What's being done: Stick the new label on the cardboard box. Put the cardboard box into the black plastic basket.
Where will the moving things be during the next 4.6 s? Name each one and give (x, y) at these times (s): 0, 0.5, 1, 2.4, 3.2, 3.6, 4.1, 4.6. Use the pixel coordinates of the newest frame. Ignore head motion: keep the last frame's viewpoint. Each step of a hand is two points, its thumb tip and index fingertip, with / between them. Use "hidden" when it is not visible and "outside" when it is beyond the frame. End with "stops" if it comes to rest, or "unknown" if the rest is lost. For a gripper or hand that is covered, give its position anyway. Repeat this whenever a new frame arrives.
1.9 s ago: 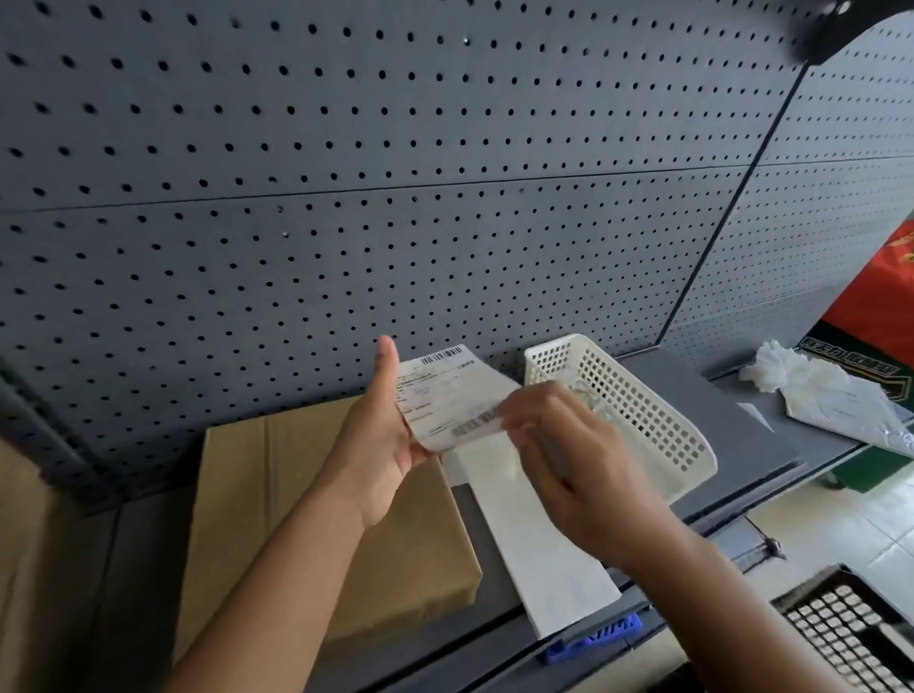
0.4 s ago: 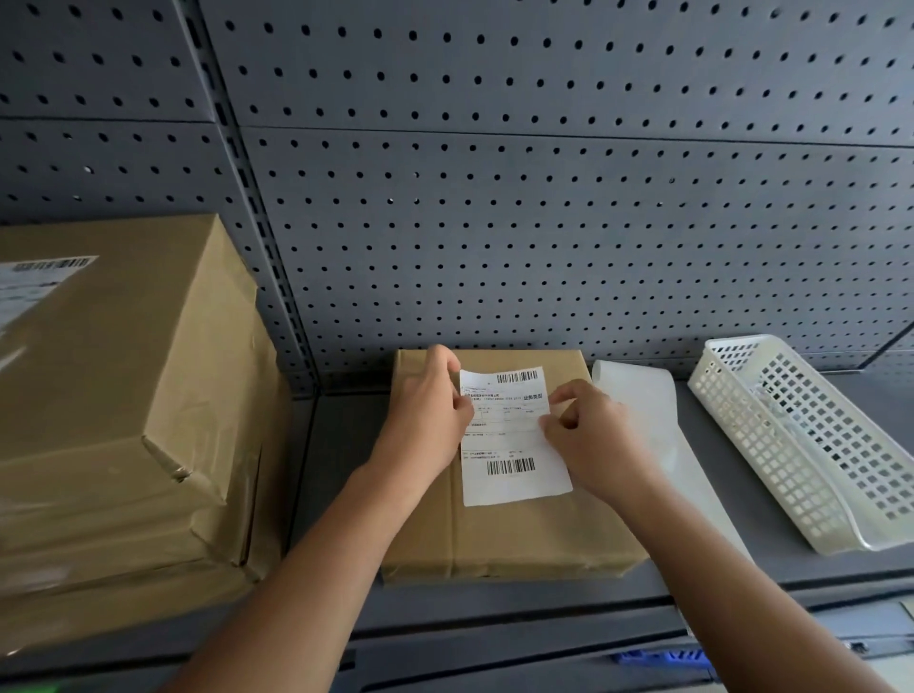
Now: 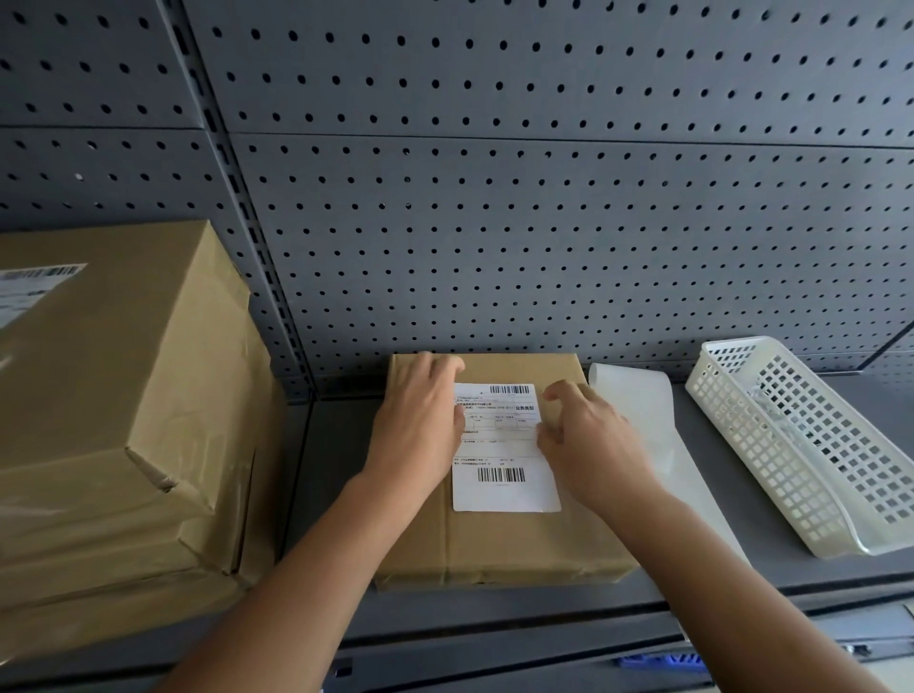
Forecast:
intact white shipping label: (503, 447) (493, 446) (496, 448) (496, 448) (907, 492) outside outside outside
flat brown cardboard box: (498, 466) (498, 466) (498, 466) (498, 466) outside outside outside outside
left hand: (461, 403)/(464, 369) (486, 422)/(481, 373) (493, 444)/(489, 388) (420, 493)/(385, 446) (787, 515)/(775, 436) outside outside outside
right hand: (546, 418)/(544, 398) (507, 426)/(506, 380) (509, 450)/(501, 398) (594, 498)/(621, 448) outside outside outside outside

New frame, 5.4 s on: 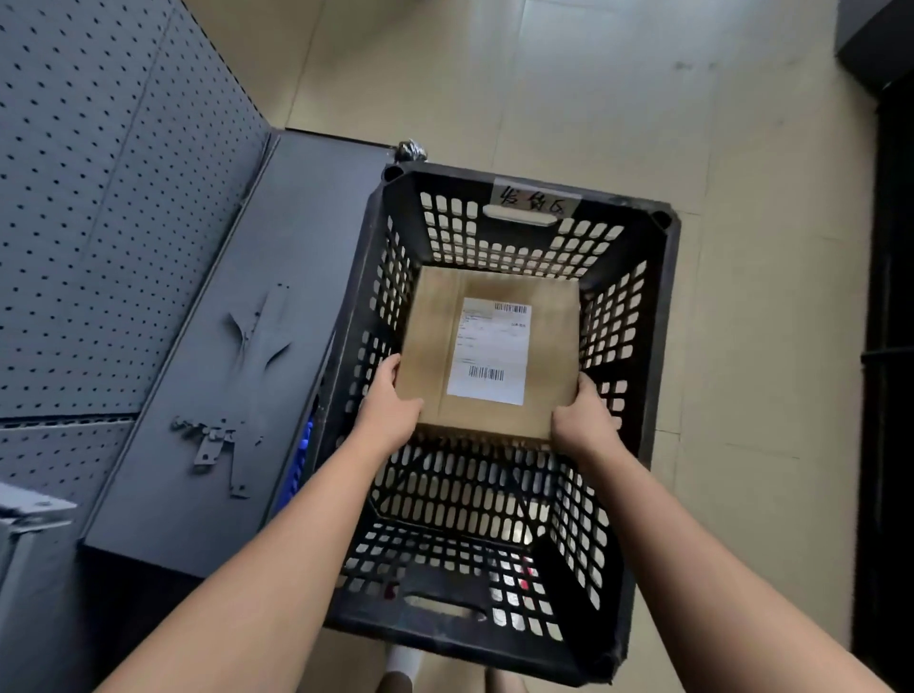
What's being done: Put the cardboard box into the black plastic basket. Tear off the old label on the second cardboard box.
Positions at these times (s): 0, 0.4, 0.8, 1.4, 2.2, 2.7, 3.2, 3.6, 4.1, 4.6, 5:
intact white shipping label: (490, 350) (486, 352) (485, 356) (479, 413) hidden hidden hidden hidden hidden hidden hidden
flat brown cardboard box: (490, 354) (486, 352) (485, 353) (479, 420) hidden hidden hidden hidden hidden hidden hidden
left hand: (417, 401)/(398, 354) (424, 402)/(406, 359) (427, 388)/(407, 350) (269, 149)/(273, 94) unknown
right hand: (561, 411)/(563, 370) (542, 404)/(556, 370) (536, 397)/(539, 373) (598, 183)/(574, 156) unknown

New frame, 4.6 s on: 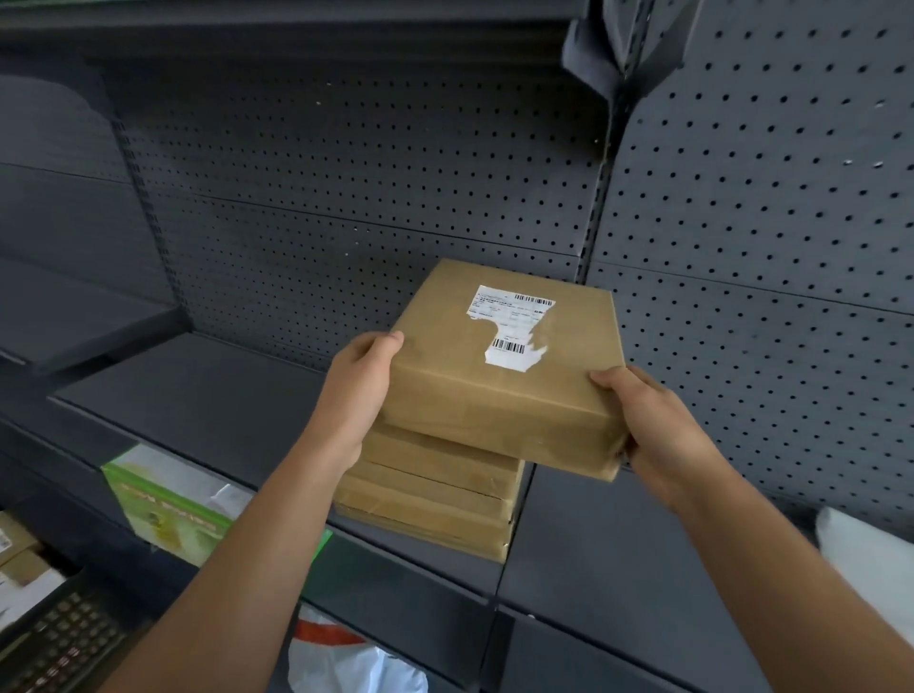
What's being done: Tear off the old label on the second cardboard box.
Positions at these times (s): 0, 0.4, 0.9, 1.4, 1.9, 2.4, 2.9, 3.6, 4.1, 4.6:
thicker brown cardboard box: (506, 357) (676, 386) (769, 459) (722, 533) (698, 554) (694, 556) (698, 564) stops
torn white shipping label: (511, 327) (681, 358) (778, 435) (734, 515) (708, 539) (701, 542) (701, 544) stops
left hand: (402, 328)/(413, 337) (569, 352)/(565, 373) (670, 426)/(653, 448) (643, 515)/(625, 531) (625, 530)/(609, 545) (626, 527)/(604, 496) (654, 485)/(655, 462) (650, 489)/(652, 475) stops
right hand: (602, 375)/(591, 372) (808, 423)/(779, 412) outside/(889, 482) (865, 581)/(844, 553) (824, 608)/(812, 576) (819, 607)/(815, 572) (735, 494)/(714, 488) (676, 467)/(659, 473) (683, 474)/(672, 474) (688, 484)/(685, 488)

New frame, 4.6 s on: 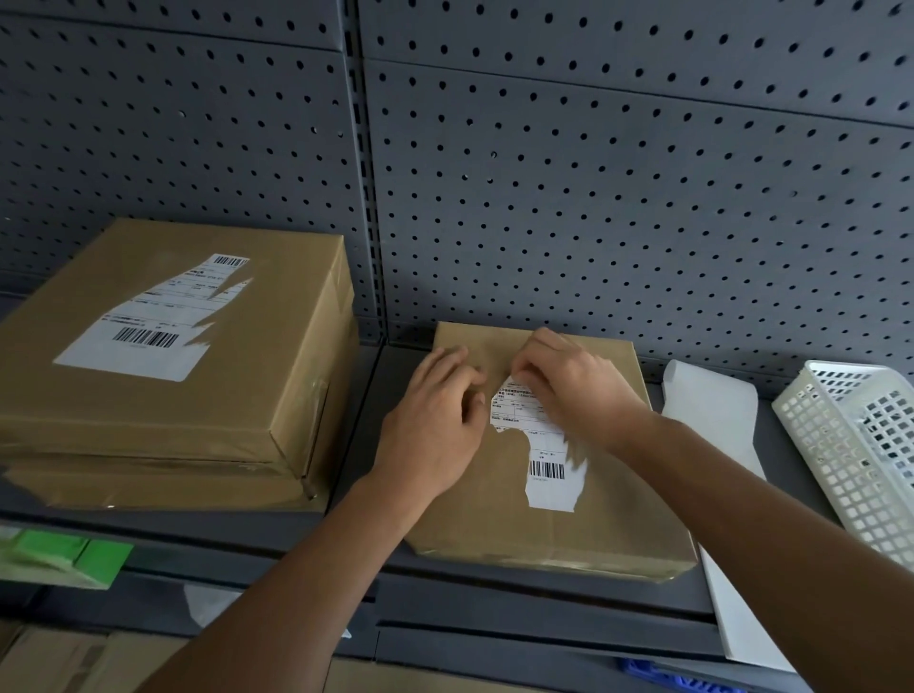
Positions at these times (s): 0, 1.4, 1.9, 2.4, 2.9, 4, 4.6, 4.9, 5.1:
torn white shipping label: (540, 442) (556, 452) (567, 470) (572, 473) (618, 443) outside hidden hidden hidden
left hand: (480, 390)/(484, 372) (483, 395)/(485, 377) (486, 393)/(490, 376) (489, 398)/(489, 378) (492, 401)/(502, 387) (530, 423)/(541, 410) (530, 424)/(544, 413) stops
right hand: (526, 372)/(524, 377) (593, 411)/(578, 405) (606, 434)/(596, 452) (578, 403)/(575, 433) (601, 388)/(633, 427) (882, 412)/(902, 413) (895, 466)/(876, 463) (891, 455)/(869, 457) outside/(876, 442)

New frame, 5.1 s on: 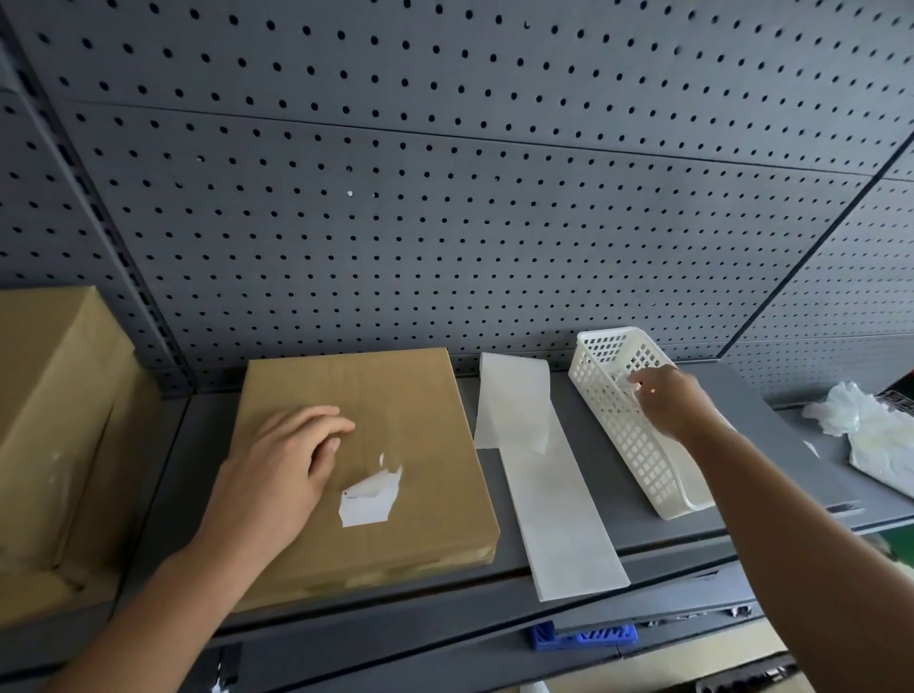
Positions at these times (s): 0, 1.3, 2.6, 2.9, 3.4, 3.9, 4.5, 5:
white label scrap: (370, 497) (378, 503) (399, 463) (384, 456) (387, 462) (518, 349) (669, 363) hidden
left hand: (329, 437)/(350, 424) (322, 437)/(342, 426) (326, 440)/(342, 431) (327, 438)/(343, 430) (325, 438)/(343, 429) (324, 441)/(342, 431) (372, 442)/(396, 430) (376, 437)/(397, 423)
right hand: (662, 393)/(633, 386) (407, 471)/(377, 492) (414, 438)/(382, 457) (389, 455)/(380, 450) (398, 476)/(394, 469) (538, 355)/(534, 361) (685, 369)/(665, 363) (629, 393)/(629, 407)

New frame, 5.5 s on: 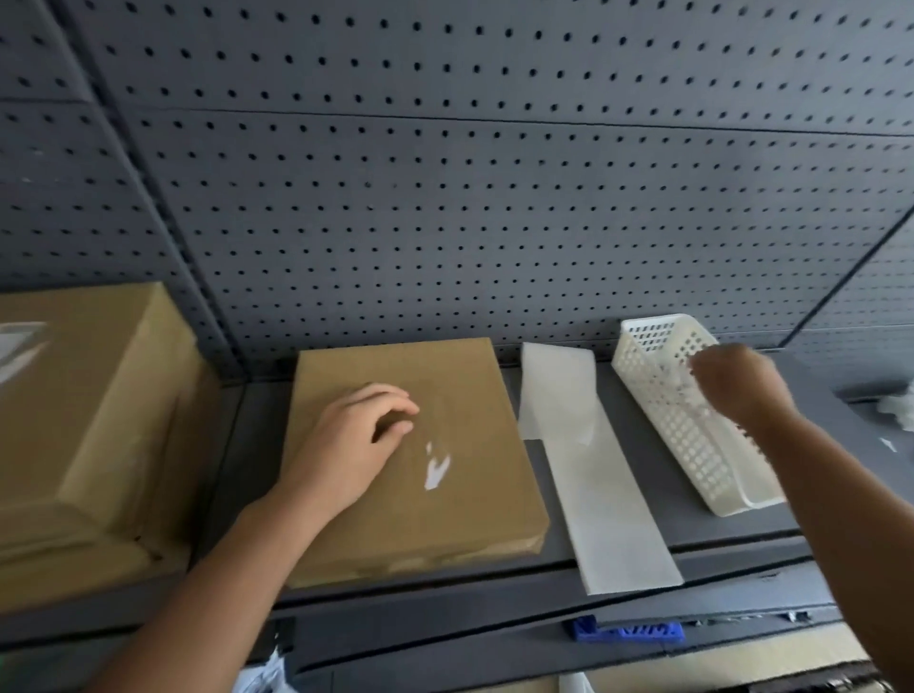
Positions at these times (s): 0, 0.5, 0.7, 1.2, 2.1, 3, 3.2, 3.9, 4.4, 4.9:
left hand: (406, 420)/(417, 410) (400, 426)/(407, 417) (400, 426)/(405, 418) (398, 426)/(406, 422) stops
right hand: (710, 356)/(699, 362) (432, 468)/(427, 456) (419, 490)/(426, 463) (423, 487)/(432, 470) (422, 491)/(436, 473) (428, 489)/(423, 481) (422, 482)/(423, 484) (422, 478)/(427, 473) (442, 439)/(442, 450) (436, 422)/(427, 424)

